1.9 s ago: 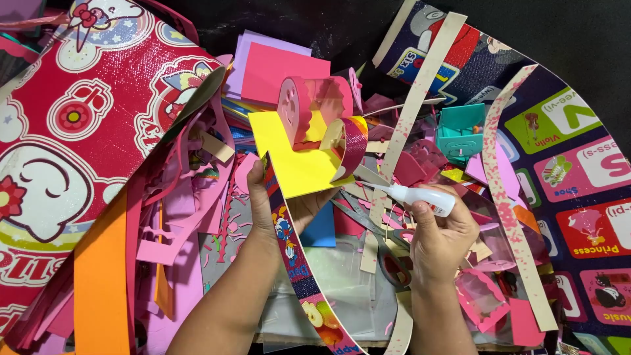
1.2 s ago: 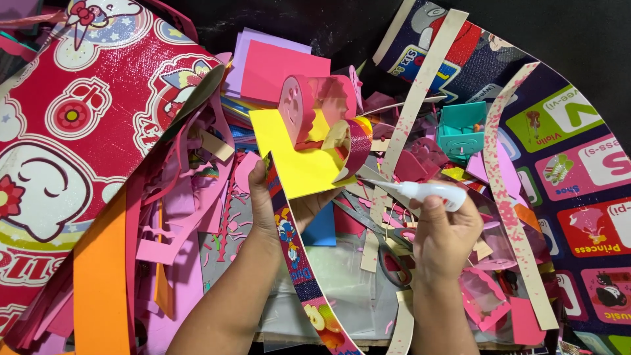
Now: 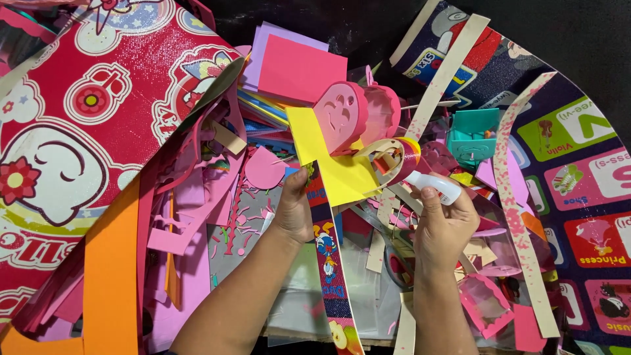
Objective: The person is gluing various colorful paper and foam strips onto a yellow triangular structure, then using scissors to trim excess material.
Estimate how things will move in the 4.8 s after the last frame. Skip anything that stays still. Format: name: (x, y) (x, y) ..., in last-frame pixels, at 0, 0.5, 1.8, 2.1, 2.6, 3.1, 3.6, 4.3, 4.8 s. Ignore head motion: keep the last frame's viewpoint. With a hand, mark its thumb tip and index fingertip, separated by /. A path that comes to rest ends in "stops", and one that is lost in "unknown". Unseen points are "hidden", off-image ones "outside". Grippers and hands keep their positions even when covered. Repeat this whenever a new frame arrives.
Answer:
yellow foam craft structure with pink decorations: (345, 155) (345, 154) (336, 148) (349, 152) (369, 169) stops
small white glue bottle: (436, 186) (438, 188) (400, 168) hidden hidden hidden hidden hidden hidden
long cartoon and apple printed foam strip: (337, 307) (337, 307) (334, 288) (343, 293) (341, 308) (342, 307) (345, 305) (332, 300) (335, 301)
left hand: (306, 165)/(337, 150) (307, 167)/(336, 152) (295, 155)/(329, 139) (310, 154)/(345, 146) (329, 173)/(358, 174) (336, 175)/(359, 177) (332, 172)/(359, 176) stops
right hand: (425, 187)/(435, 175) (427, 188)/(437, 177) (387, 178)/(406, 161) (407, 177)/(435, 156) (402, 183)/(416, 172) (402, 184)/(416, 172) (400, 182)/(406, 178) stops

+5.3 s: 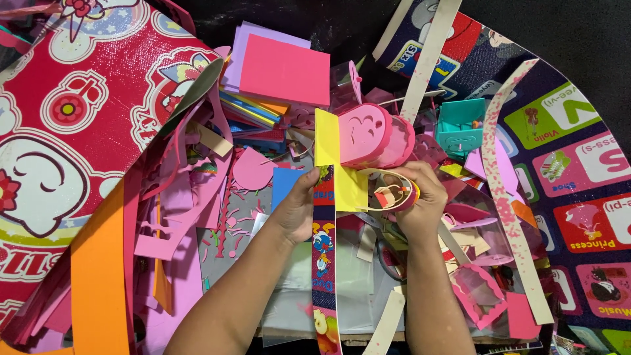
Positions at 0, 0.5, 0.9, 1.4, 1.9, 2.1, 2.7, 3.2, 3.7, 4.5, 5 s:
yellow foam craft structure with pink decorations: (356, 163) (356, 162) (355, 161) (356, 161) (357, 161) (357, 161) (347, 158) (346, 157) (348, 159) (344, 156) (324, 149)
left hand: (320, 168)/(348, 172) (317, 167)/(349, 171) (318, 169)/(348, 171) (318, 167)/(349, 169) (318, 167)/(353, 170) (317, 168)/(350, 170) (305, 160)/(340, 159) (304, 163)/(338, 160) (307, 165)/(338, 164) (305, 165)/(336, 160) (277, 158)/(321, 140)
right hand: (383, 177)/(387, 173) (384, 178)/(388, 174) (382, 179)/(386, 176) (383, 178)/(389, 175) (384, 182)/(391, 175) (383, 179)/(389, 175) (407, 179)/(409, 176) (384, 197)/(390, 193) (379, 197)/(384, 188) (379, 190)/(390, 189) (372, 196)/(371, 187)

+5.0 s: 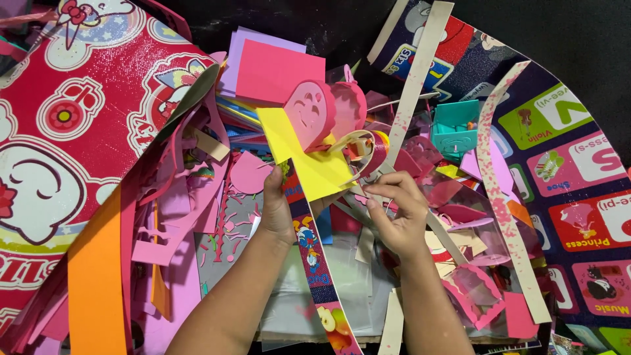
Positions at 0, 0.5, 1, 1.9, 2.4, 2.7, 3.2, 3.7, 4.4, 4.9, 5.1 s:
yellow foam craft structure with pink decorations: (319, 151) (346, 166) (358, 177) (319, 158) (311, 166) (334, 180) (337, 169) (350, 187) (344, 202) (349, 208) (349, 208)
small white glue bottle: hidden hidden hidden (371, 170) (371, 170) (376, 169) (397, 167) (403, 176) hidden hidden hidden
long cartoon and apple printed foam strip: (322, 293) (299, 292) (398, 189) (385, 151) (321, 81) (382, 111) (389, 96) (414, 149) (402, 163) (411, 170) (413, 172)
left hand: (273, 160)/(317, 142) (293, 162)/(334, 160) (333, 195)/(300, 130) (316, 184)/(295, 166) (295, 162)/(265, 150) (324, 181)/(307, 150) (317, 172)/(309, 142) (323, 178)/(321, 169) (321, 169)/(327, 161) (327, 175)/(334, 168) (328, 175)/(335, 169)
right hand: (368, 197)/(367, 188) (361, 198)/(377, 187) (395, 193)/(403, 187) (458, 245)/(407, 199) (393, 180)/(396, 178) (361, 178)/(373, 168) (383, 170)/(390, 152) (410, 175)/(411, 164) (423, 185)/(418, 190) (425, 194)/(422, 196) (420, 192)/(419, 195)

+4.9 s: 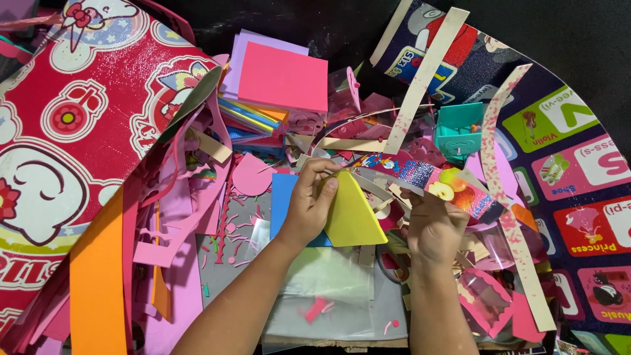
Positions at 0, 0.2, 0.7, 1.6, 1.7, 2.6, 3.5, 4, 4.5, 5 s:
right hand: (430, 198)/(427, 200) (425, 195)/(424, 198) (423, 197)/(425, 196) (422, 196)/(448, 179) (422, 198)/(448, 181) (433, 192)/(455, 177) (432, 200)/(459, 185) (436, 203)/(458, 184) (437, 203)/(447, 189) (445, 203)/(449, 204)

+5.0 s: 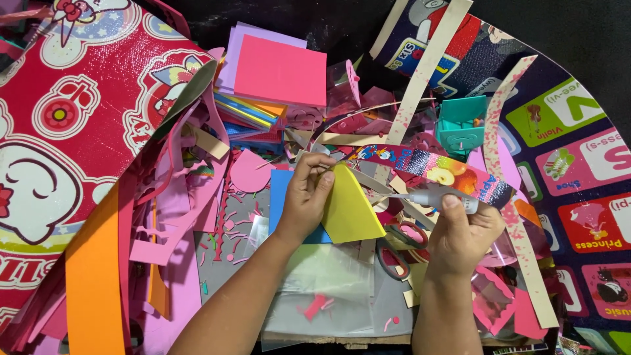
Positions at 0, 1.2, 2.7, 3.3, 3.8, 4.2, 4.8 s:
yellow foam craft structure with pink decorations: (349, 207) (347, 205) (346, 205) (348, 205) (329, 198) (310, 190) (341, 224)
small white glue bottle: (446, 200) (464, 197) (471, 200) (479, 201) (442, 163) (421, 165) (391, 168)
long cartoon and apple printed foam strip: (416, 163) (408, 172) (408, 167) (408, 166) (388, 157) (356, 123) (438, 194)
left hand: (327, 172)/(333, 165) (326, 170)/(330, 164) (325, 170)/(328, 164) (328, 172)/(330, 162) (312, 163)/(314, 150) (290, 150)/(289, 134) (345, 190)/(354, 177)
right hand: (447, 198)/(451, 200) (448, 191)/(456, 187) (454, 191)/(453, 193) (460, 200)/(466, 187) (442, 166)/(452, 162) (385, 169)/(387, 170) (411, 161)/(389, 162)

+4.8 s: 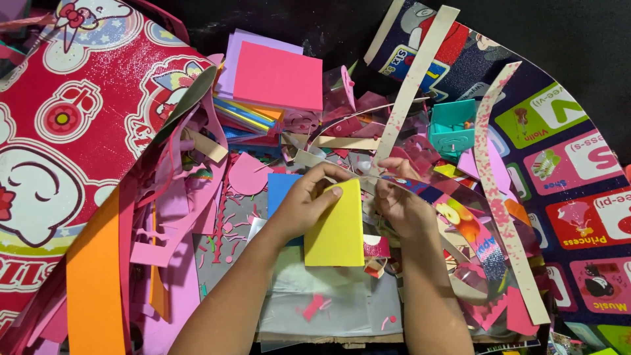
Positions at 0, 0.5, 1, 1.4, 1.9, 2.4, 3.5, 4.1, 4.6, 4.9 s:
yellow foam craft structure with pink decorations: (335, 225) (340, 232) (341, 229) (349, 221) (353, 218) (352, 216) (348, 210) stops
small white glue bottle: (383, 170) (359, 172) (359, 172) hidden hidden hidden hidden hidden hidden hidden
long cartoon and apple printed foam strip: (429, 194) (419, 249) (406, 253) (396, 240) (393, 239) (391, 235) (386, 231) (386, 246) (387, 251) (388, 252)
left hand: (340, 191)/(348, 178) (346, 195)/(355, 186) (347, 193)/(350, 192) (367, 247)/(357, 188) (367, 269)/(360, 185) (366, 263)/(360, 189) (363, 252)/(354, 182) (359, 248)/(347, 179) stops
right hand: (403, 163)/(382, 164) (380, 194)/(377, 189) (369, 194)/(369, 181) (370, 185)/(374, 182) (371, 184)/(374, 183) (369, 193)/(371, 187) (371, 197)/(374, 191) (368, 195)/(366, 193) (367, 199)/(362, 200) (367, 199)/(363, 200)

